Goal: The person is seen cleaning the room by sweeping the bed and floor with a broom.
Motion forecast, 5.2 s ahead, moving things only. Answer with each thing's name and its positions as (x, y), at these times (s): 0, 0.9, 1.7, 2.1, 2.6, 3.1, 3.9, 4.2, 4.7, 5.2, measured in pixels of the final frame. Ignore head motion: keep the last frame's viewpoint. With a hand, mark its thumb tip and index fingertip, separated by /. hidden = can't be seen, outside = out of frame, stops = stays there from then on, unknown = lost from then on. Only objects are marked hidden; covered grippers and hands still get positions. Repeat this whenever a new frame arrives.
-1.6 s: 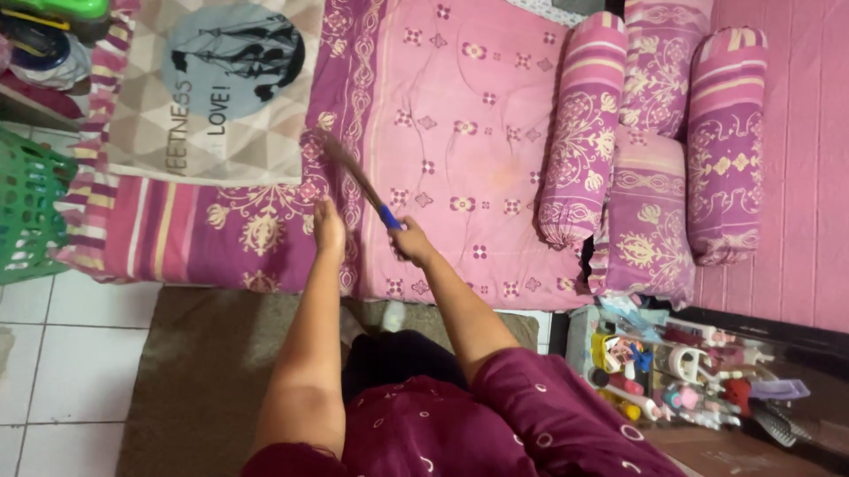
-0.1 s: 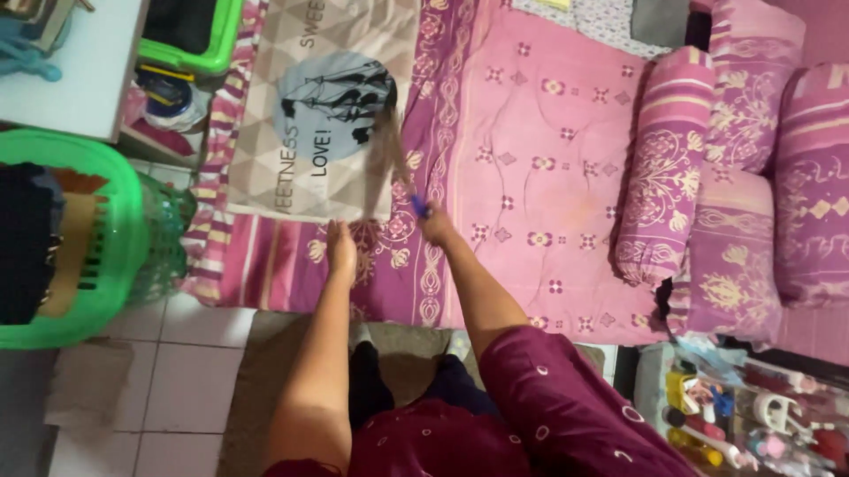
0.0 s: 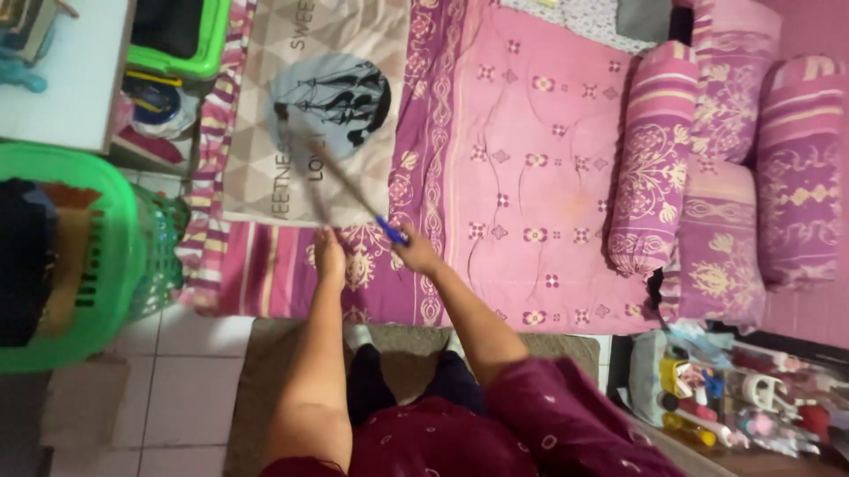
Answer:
stick broom with blue handle: (338, 176) (432, 162) (309, 187) (328, 203) (353, 211) (389, 181) (369, 186) (379, 190) (378, 119) (388, 82)
left hand: (328, 226)/(328, 224) (322, 217)/(314, 217) (321, 213)/(309, 217) (324, 214)/(317, 216) (339, 216)/(336, 219) (358, 223)/(345, 224) (347, 220)/(336, 221) (333, 209)/(323, 211) (290, 189)/(285, 191) (294, 194)/(291, 197)
right hand: (395, 245)/(396, 231) (431, 211)/(439, 203) (368, 258)/(368, 240) (373, 253)/(372, 244) (393, 261)/(390, 248) (424, 253)/(424, 239) (435, 254)/(432, 240) (409, 244)/(409, 231) (380, 177)/(389, 169) (395, 145)/(404, 135)

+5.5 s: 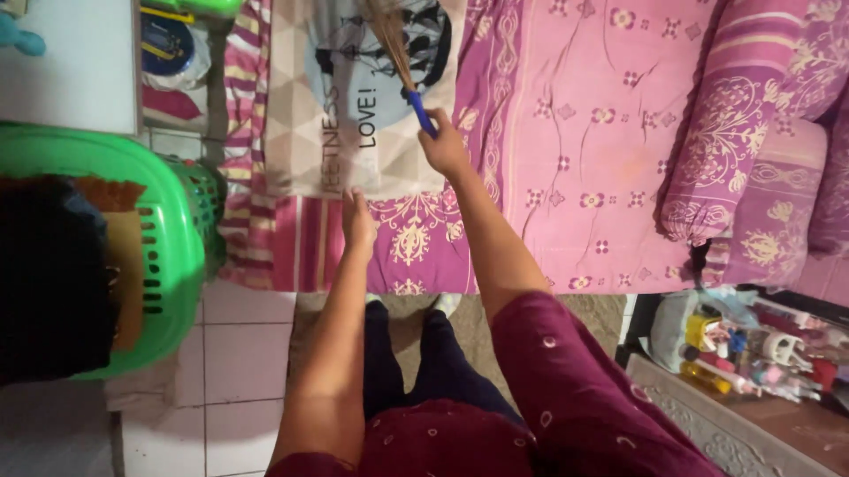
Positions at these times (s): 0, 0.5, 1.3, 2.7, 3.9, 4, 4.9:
stick broom with blue handle: (397, 50) (408, 17) (394, 42) (311, 52) (350, 129) (328, 159) (456, 127)
left hand: (355, 192)/(347, 188) (355, 191)/(342, 188) (356, 199)/(342, 197) (351, 211)/(340, 208) (352, 213)/(349, 213) (347, 213)/(347, 213) (375, 204)/(364, 191)
right hand: (424, 135)/(429, 114) (413, 83)/(424, 67) (389, 67)/(399, 46) (331, 99)/(336, 75) (396, 196)/(395, 177) (398, 223)/(390, 200) (483, 214)/(478, 191)

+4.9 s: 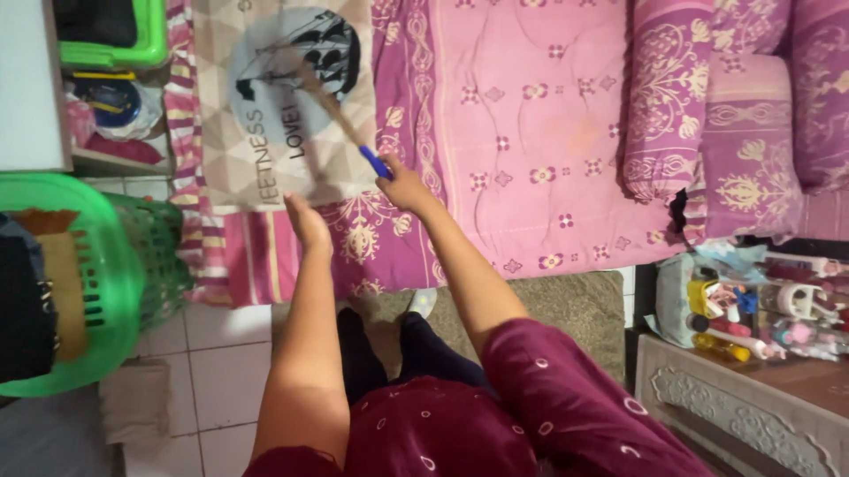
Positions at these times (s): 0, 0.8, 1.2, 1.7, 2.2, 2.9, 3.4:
stick broom with blue handle: (332, 110) (443, 88) (329, 73) (233, 112) (276, 149) (303, 240) (336, 257)
left hand: (286, 193)/(286, 187) (394, 181)/(379, 181) (381, 153)/(379, 141) (283, 199)/(281, 185) (290, 238)/(287, 218) (360, 275)/(348, 267) (363, 269)/(349, 261)
right hand: (377, 184)/(374, 166) (465, 183)/(469, 164) (416, 226)/(424, 189) (251, 183)/(276, 112) (257, 208)/(290, 173) (348, 252)/(344, 233) (376, 255)/(366, 241)

